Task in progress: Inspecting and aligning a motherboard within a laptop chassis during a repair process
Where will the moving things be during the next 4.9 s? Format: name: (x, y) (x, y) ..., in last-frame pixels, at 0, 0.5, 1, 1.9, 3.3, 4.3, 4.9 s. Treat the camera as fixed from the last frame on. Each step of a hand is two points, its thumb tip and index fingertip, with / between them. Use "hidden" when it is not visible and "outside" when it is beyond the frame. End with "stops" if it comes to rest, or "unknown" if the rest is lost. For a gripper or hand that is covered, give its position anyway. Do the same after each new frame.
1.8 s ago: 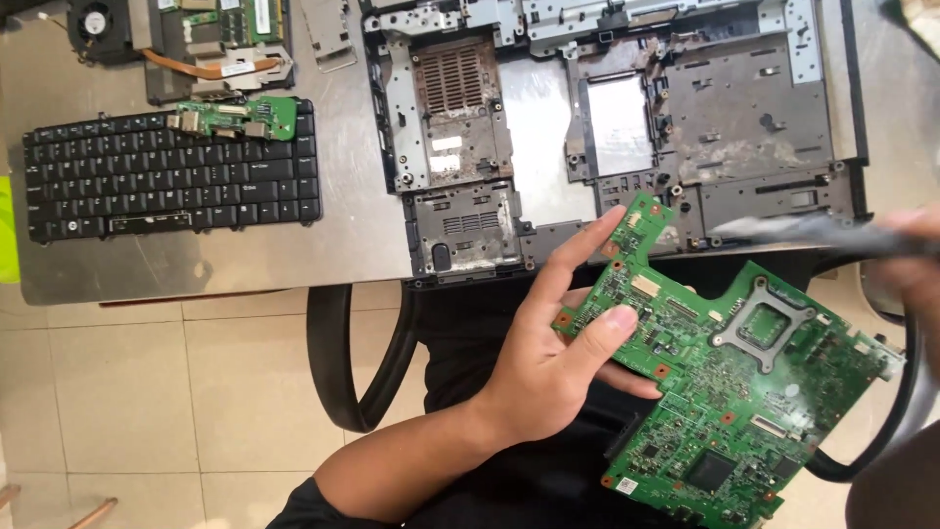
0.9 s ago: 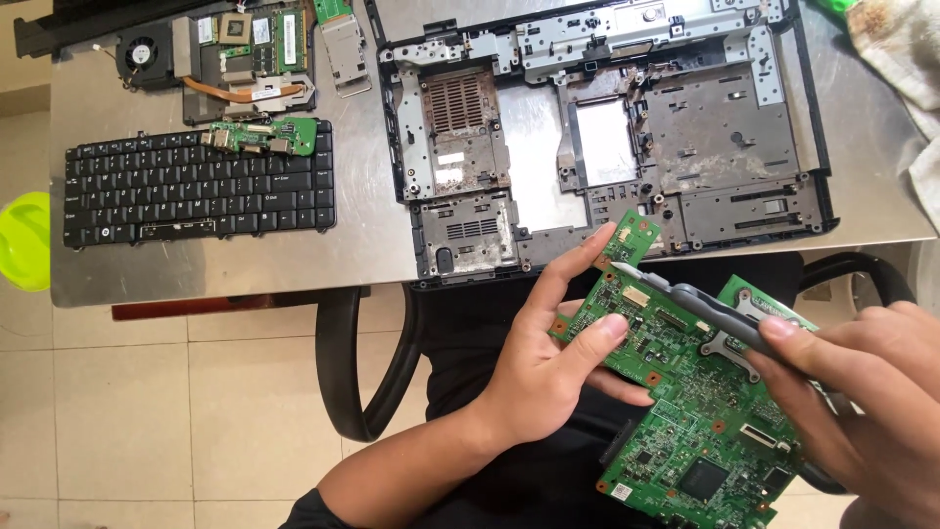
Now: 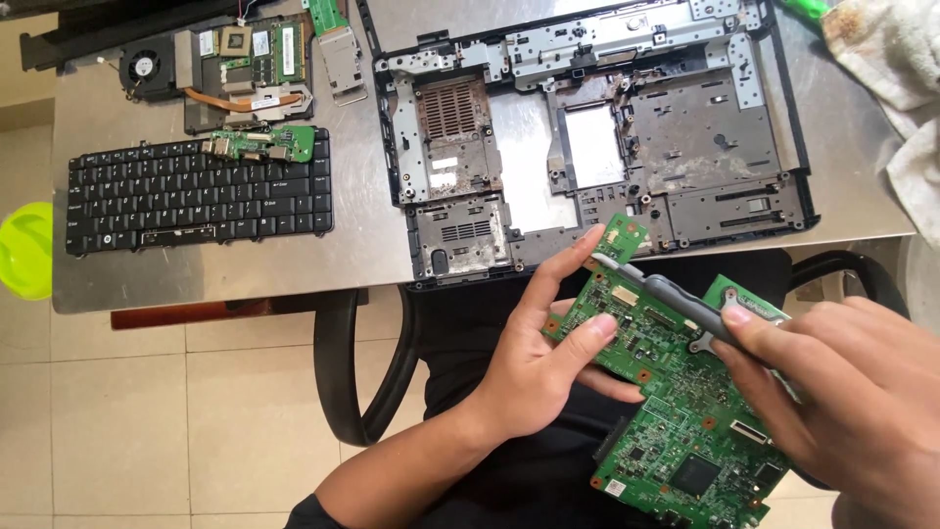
green laptop motherboard: (696, 389) (704, 398) (704, 396) (721, 406) (720, 407) (735, 413) (710, 407)
gray double-ended pry tool: (715, 322) (727, 334) (724, 335) (728, 347) (722, 354) (821, 392) (728, 389)
left hand: (612, 323)/(603, 237) (610, 324)/(600, 236) (615, 326)/(605, 237) (623, 335)/(621, 246) (628, 339)/(622, 247) (640, 336)/(630, 233) (629, 333)/(624, 235)
right hand: (721, 346)/(734, 318) (731, 360)/(748, 334) (732, 365)/(751, 344) (735, 385)/(755, 355) (728, 376)/(747, 375) (729, 345)/(758, 346) (673, 344)/(698, 346)

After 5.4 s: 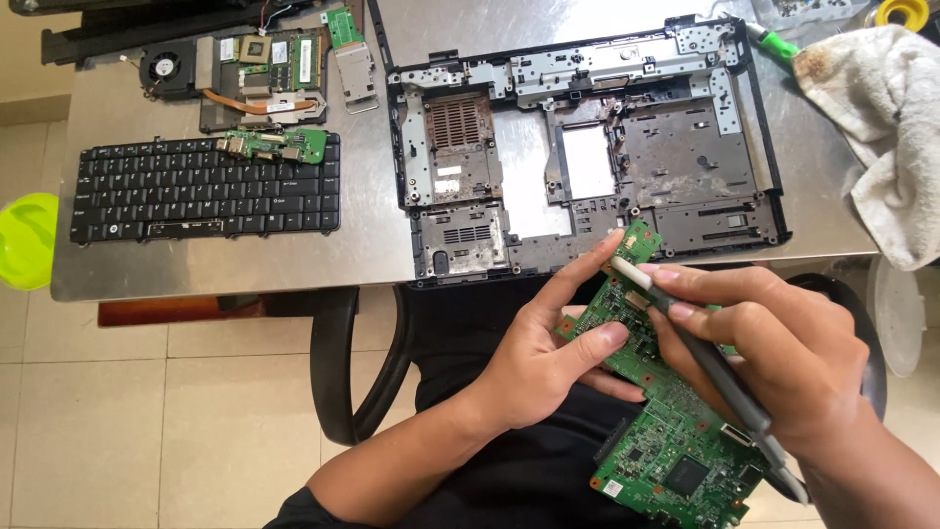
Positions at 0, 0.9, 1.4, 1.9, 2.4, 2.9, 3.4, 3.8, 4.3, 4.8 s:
green laptop motherboard: (690, 397) (647, 383) (645, 393) (669, 408) (679, 404) (690, 254) (728, 215) (644, 281) (569, 285) (533, 309)
gray double-ended pry tool: (711, 367) (657, 359) (640, 370) (679, 385) (697, 373) outside (904, 405) (929, 299) (897, 221) (888, 227)
left hand: (620, 330)/(615, 240) (569, 335)/(556, 254) (561, 363)/(530, 285) (582, 372)/(561, 292) (593, 342)/(587, 268) (526, 236)/(489, 202) (541, 263)/(530, 194) (473, 247)/(612, 299) (528, 343)/(584, 307) (544, 391)/(603, 379)
right hand: (656, 320)/(692, 328) (591, 328)/(639, 328) (574, 351)/(612, 338) (612, 350)/(662, 349) (628, 329)/(668, 332) outside (850, 324)/(882, 297) (827, 255)/(810, 214) (914, 154)/(803, 139) (752, 172)/(821, 155)

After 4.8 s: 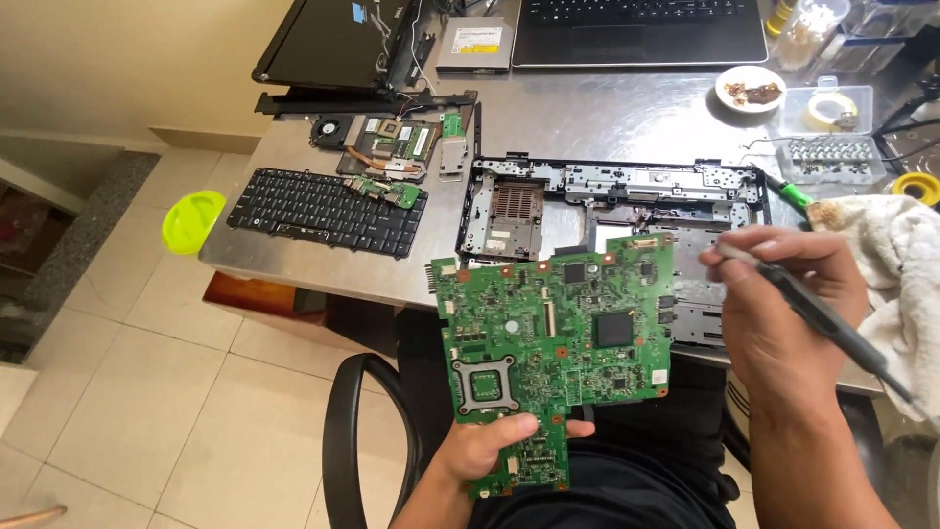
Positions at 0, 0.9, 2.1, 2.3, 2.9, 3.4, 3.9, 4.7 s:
green laptop motherboard: (540, 345) (529, 335) (574, 331) (579, 332) (586, 328) (609, 331) (599, 317) (549, 315)
gray double-ended pry tool: (817, 317) (783, 305) (871, 423) (785, 401) (826, 390) (789, 368) (772, 330) (754, 337)
left hand: (533, 414)/(588, 424) (521, 399)/(573, 425) (546, 388)/(590, 424) (551, 389)/(592, 424) (555, 383)/(596, 421) (570, 381)/(609, 417) (556, 370)/(590, 320) (505, 375)/(542, 406)
right hand: (718, 260)/(765, 253) (666, 295)/(689, 293) (775, 358)/(741, 334) (735, 354)/(709, 330) (755, 346)/(761, 304) (756, 346)/(748, 330) (732, 317)/(735, 309) (702, 342)/(684, 295)

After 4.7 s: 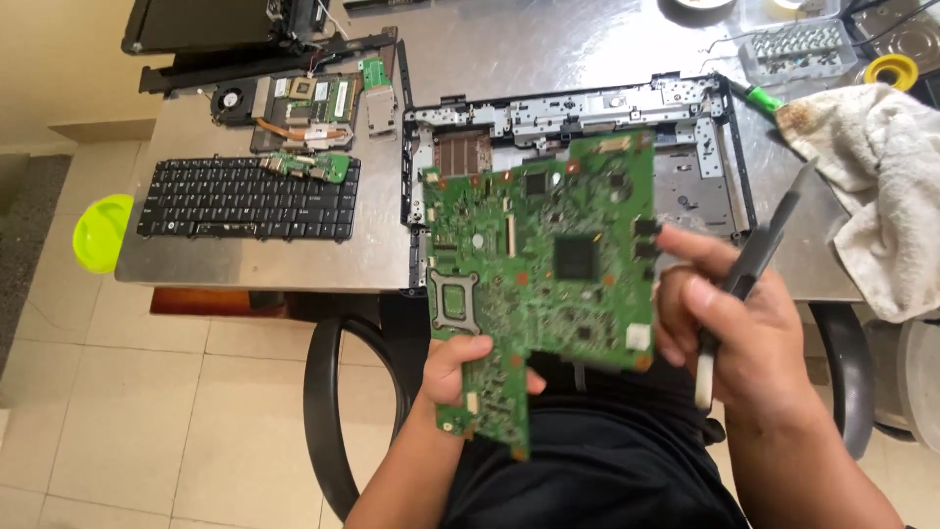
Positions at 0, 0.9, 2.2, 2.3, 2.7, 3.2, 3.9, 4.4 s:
green laptop motherboard: (517, 276) (687, 193) (738, 290) (732, 291) (715, 282) (627, 248) (569, 243) (584, 272)
gray double-ended pry tool: (745, 276) (802, 312) (730, 430) (730, 431) (725, 427) (779, 383) (765, 291) (795, 316)
left hand: (484, 341)/(526, 367) (556, 286)/(547, 210) (570, 274)/(573, 208) (567, 277)/(576, 212) (540, 296)/(543, 252) (460, 290)/(455, 253) (418, 318)/(412, 275) (417, 363)/(403, 281)
right hand: (687, 291)/(662, 237) (792, 279)/(746, 303) (716, 395)/(688, 416) (715, 397)/(685, 415) (697, 389)/(679, 415) (810, 379)/(749, 348) (722, 282)/(719, 276) (757, 306)/(749, 311)

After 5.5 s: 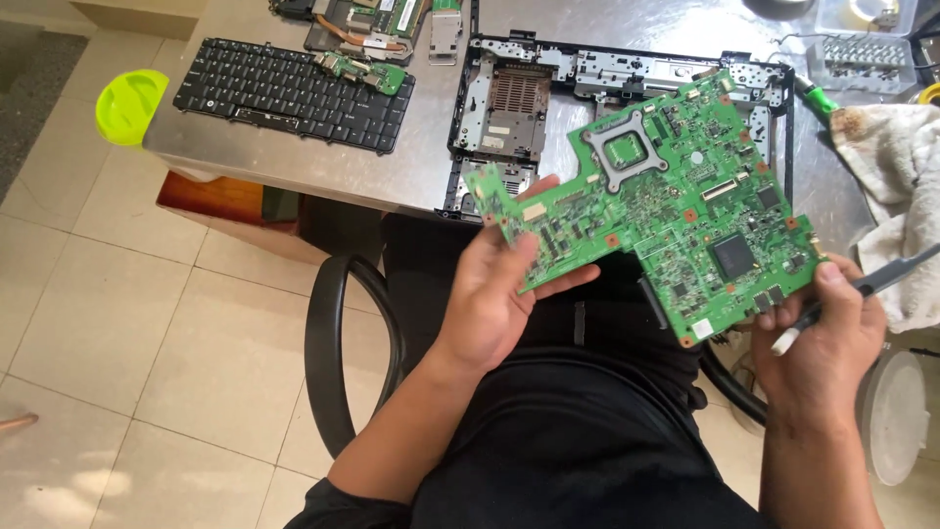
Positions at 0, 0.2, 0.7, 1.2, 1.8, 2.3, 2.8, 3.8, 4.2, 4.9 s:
green laptop motherboard: (671, 206) (683, 197) (656, 155) (645, 139) (635, 139) (633, 135) (621, 126) (611, 114) (617, 108) (621, 111)
gray double-ended pry tool: (859, 289) (877, 285) (717, 322) (662, 306) (652, 317) (650, 308) (723, 259) outside (910, 265) (896, 262)
left hand: (532, 238)/(549, 186) (568, 261)/(566, 193) (598, 261)/(566, 197) (598, 262)/(563, 209) (589, 271)/(553, 223) (587, 262)/(549, 212) (578, 249)/(530, 193) stops
right hand: (816, 270)/(814, 271) (856, 250)/(844, 219) (683, 302)/(677, 279) (621, 256)/(624, 243) (612, 269)/(609, 255) (617, 258)/(611, 245) (656, 256)/(711, 238) (934, 181)/outside (874, 265)/(895, 243) (867, 257)/(865, 233)

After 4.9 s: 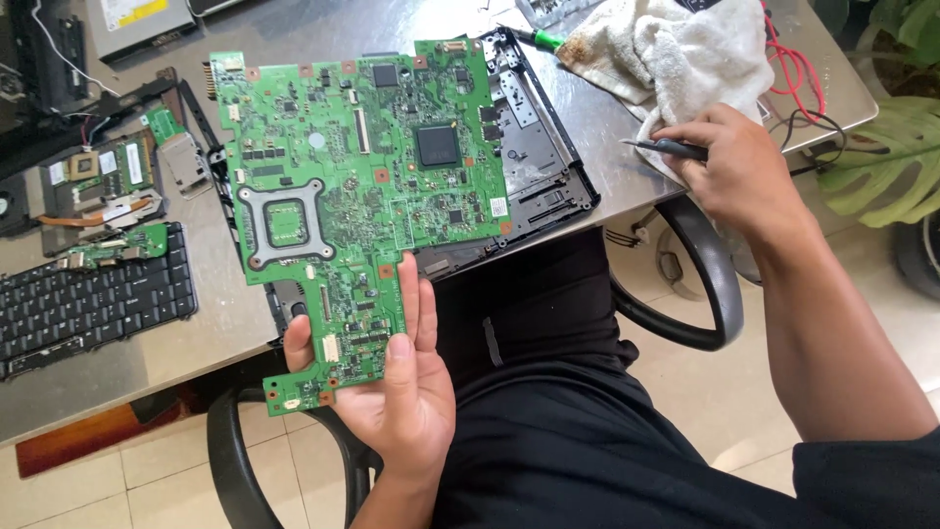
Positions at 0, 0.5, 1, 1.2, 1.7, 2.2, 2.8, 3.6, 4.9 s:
green laptop motherboard: (361, 191) (346, 196) (314, 204) (336, 198) (330, 200) (319, 203) (423, 185) (436, 202) (409, 207)
gray double-ended pry tool: (690, 151) (678, 134) (622, 216) (574, 235) (549, 224) (570, 234) (622, 206) (608, 218) (489, 299)
left hand: (404, 337)/(315, 318) (400, 334)/(322, 315) (395, 340)/(320, 324) (406, 340)/(326, 326) (411, 340)/(323, 332) (383, 331)/(296, 316) (322, 254)/(273, 216) (355, 250)/(282, 203) (445, 334)/(435, 338)
right hand: (668, 160)/(657, 139) (656, 142)/(672, 138) (573, 240)/(598, 219) (546, 275)/(556, 254) (530, 227)/(526, 228) (550, 220)/(544, 232) (580, 197)/(562, 160) (569, 225)/(554, 188) (463, 327)/(467, 343)

